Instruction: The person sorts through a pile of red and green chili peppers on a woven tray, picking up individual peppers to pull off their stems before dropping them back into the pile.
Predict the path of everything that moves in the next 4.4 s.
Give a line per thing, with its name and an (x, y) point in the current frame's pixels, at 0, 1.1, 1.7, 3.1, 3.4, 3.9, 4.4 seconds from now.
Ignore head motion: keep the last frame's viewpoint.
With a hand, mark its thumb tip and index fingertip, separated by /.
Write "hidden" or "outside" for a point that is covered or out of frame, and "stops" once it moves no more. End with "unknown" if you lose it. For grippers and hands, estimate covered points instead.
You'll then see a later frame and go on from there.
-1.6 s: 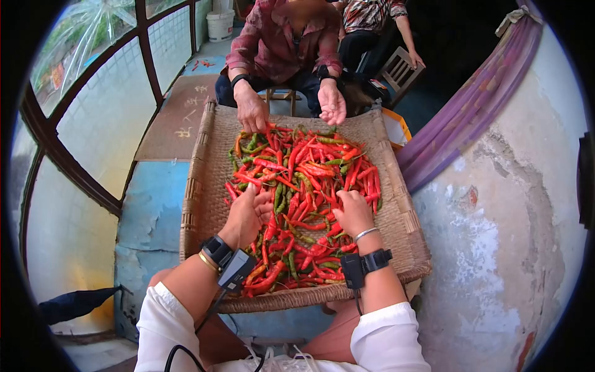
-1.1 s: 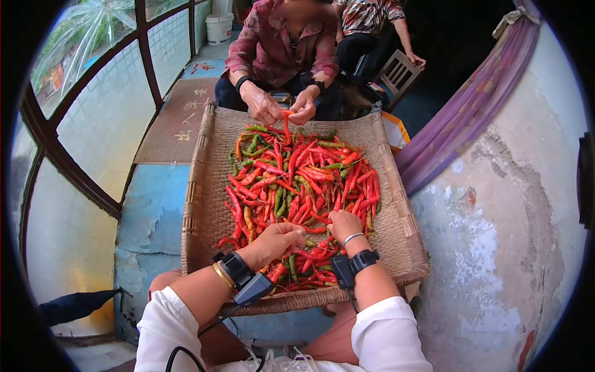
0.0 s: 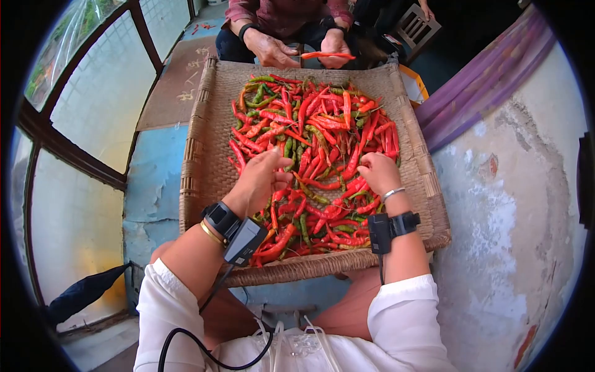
left hand: (277, 149)/(284, 154) (308, 214)/(308, 195) (285, 150)/(293, 160) (275, 142)/(281, 143) (296, 161)/(303, 168) (248, 135)/(257, 137) (291, 156)/(293, 161)
right hand: (362, 167)/(364, 163) (340, 138)/(337, 127) (330, 167)/(331, 162) (329, 145)/(337, 146) (319, 161)/(326, 165) (332, 156)/(338, 157) (338, 130)/(342, 125)

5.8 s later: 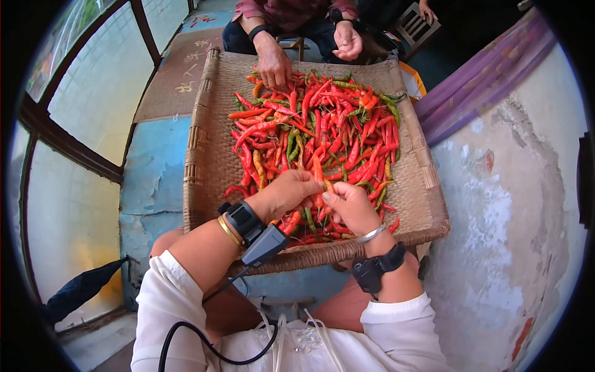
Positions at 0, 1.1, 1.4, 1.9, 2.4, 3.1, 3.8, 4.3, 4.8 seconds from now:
long curved orange-red chili pepper: hidden hidden hidden hidden (305, 234) (310, 221) (297, 133) (285, 143) (285, 143)
green chili pepper: hidden hidden hidden hidden hidden hidden (338, 181) (326, 206) (319, 165)
left hand: (324, 181)/(321, 191) (276, 141)/(284, 142) (306, 216)/(297, 211) (298, 234)/(293, 226) (292, 246)/(291, 239) (299, 226)/(297, 224) (286, 138)/(296, 140) (316, 187)/(318, 184) (314, 155)/(321, 162)
right hand: (324, 194)/(325, 202) (362, 181)/(368, 173) (333, 159)/(332, 148) (313, 208)/(307, 198) (327, 209)/(326, 200) (335, 211)/(323, 207) (345, 166)/(349, 175) (326, 188)/(334, 194) (317, 202)/(308, 190)

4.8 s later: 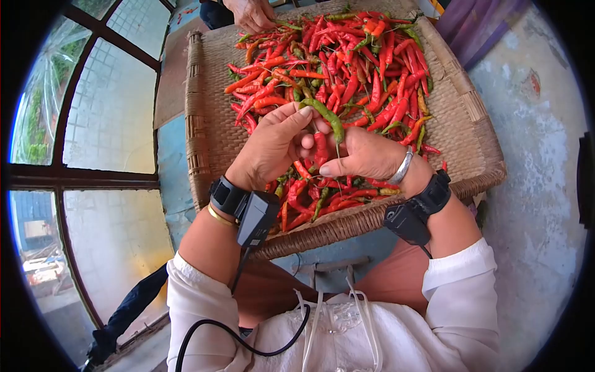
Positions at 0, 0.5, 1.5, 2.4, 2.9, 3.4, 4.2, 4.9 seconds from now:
green chili pepper: (326, 115) (272, 64) stops
small red chili pepper: (321, 147) (326, 131) hidden hidden hidden hidden hidden hidden
left hand: (306, 107)/(318, 113) (283, 97)/(291, 101) (253, 88)/(270, 88) (232, 80)/(228, 78) (308, 110)/(318, 109) (340, 145)/(344, 142) (319, 120)/(329, 117) (327, 129)/(335, 127)
right hand: (322, 166)/(311, 152) (331, 150)/(346, 157) (365, 163)/(367, 150) (392, 117)/(394, 105) (389, 134)/(380, 116) (350, 113)/(357, 125) (375, 52)/(381, 39) (342, 48)/(337, 36)

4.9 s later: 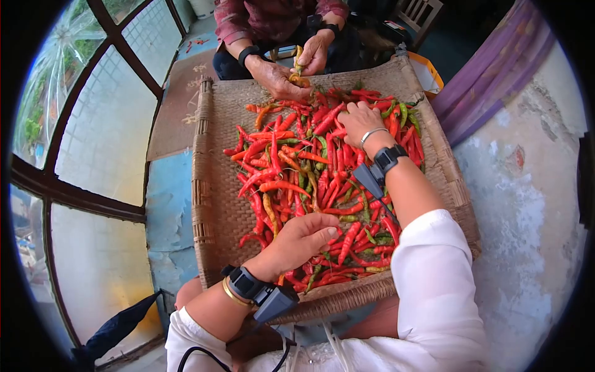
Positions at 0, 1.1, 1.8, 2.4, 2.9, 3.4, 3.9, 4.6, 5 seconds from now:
yellow-green chili pepper: hidden (419, 278) (286, 170) (277, 169) stops
red chili pepper: hidden (360, 238) (360, 238) (343, 237) (299, 141) (278, 171) hidden hidden hidden
curved red chili pepper: hidden hidden hidden hidden (369, 213) (352, 208) (268, 172) (250, 171) (250, 171)
thick red chili pepper: hidden hidden hidden hidden hidden hidden (377, 219) (370, 217) (348, 236)
left hand: (333, 229)/(339, 224) (338, 239)/(340, 232) (284, 180)/(293, 177) (331, 238)/(333, 220) (282, 181)/(280, 170) (330, 226)/(334, 217) (294, 186)/(301, 188) (335, 237)/(339, 225) (330, 242)/(332, 236)
right hand: (349, 135)/(346, 121) (419, 244)/(404, 230) (367, 203)/(366, 195) (363, 243)/(367, 237) (383, 199)/(377, 189) (356, 216)/(360, 210) (389, 210)/(398, 206) (368, 221)/(372, 227) (363, 226)/(368, 234)

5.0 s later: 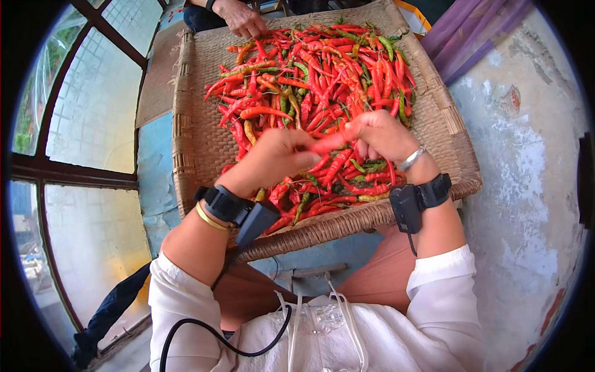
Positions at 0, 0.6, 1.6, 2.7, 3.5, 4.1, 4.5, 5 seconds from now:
thick red chili pepper: (330, 142) (242, 102) hidden hidden hidden hidden hidden hidden
olive-green chili pepper: (328, 144) (328, 144) (328, 144) (328, 144) (321, 154) (258, 80) stops
thick red chili pepper: (337, 166) (337, 166) (337, 166) (337, 166) (337, 166) (337, 166) (322, 145) (259, 112)
left hand: (312, 154)/(314, 149) (318, 141)/(323, 139) (253, 95)/(256, 95) (274, 103)/(283, 103) (317, 167)/(319, 159) (316, 147)/(320, 142) (324, 166)/(318, 172) (288, 108)/(298, 113)
right hand: (348, 136)/(355, 148) (357, 147)/(365, 142) (363, 134)/(369, 122) (343, 143)/(345, 138) (331, 149)/(334, 156) (344, 168)/(342, 160) (332, 132)/(332, 135) (366, 117)/(371, 116)

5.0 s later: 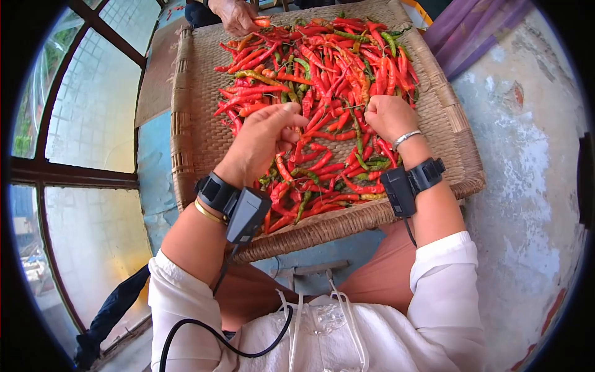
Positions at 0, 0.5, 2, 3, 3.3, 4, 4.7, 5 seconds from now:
long red chili pepper: hidden hidden hidden hidden hidden (307, 112) (261, 101) (261, 101)
red chili pepper: hidden hidden hidden hidden hidden hidden (345, 85) (297, 110)
left hand: (289, 105)/(299, 110) (332, 162)/(335, 161) (263, 98)/(274, 101) (223, 77)/(241, 79) (290, 107)/(300, 107) (323, 141)/(324, 146) (305, 119)/(313, 123) (302, 121)/(306, 133)
right hand: (369, 113)/(374, 112) (318, 137)/(316, 143) (332, 123)/(318, 106) (383, 95)/(384, 88) (378, 104)/(387, 99) (328, 104)/(330, 125) (353, 96)/(355, 96) (311, 163)/(302, 151)

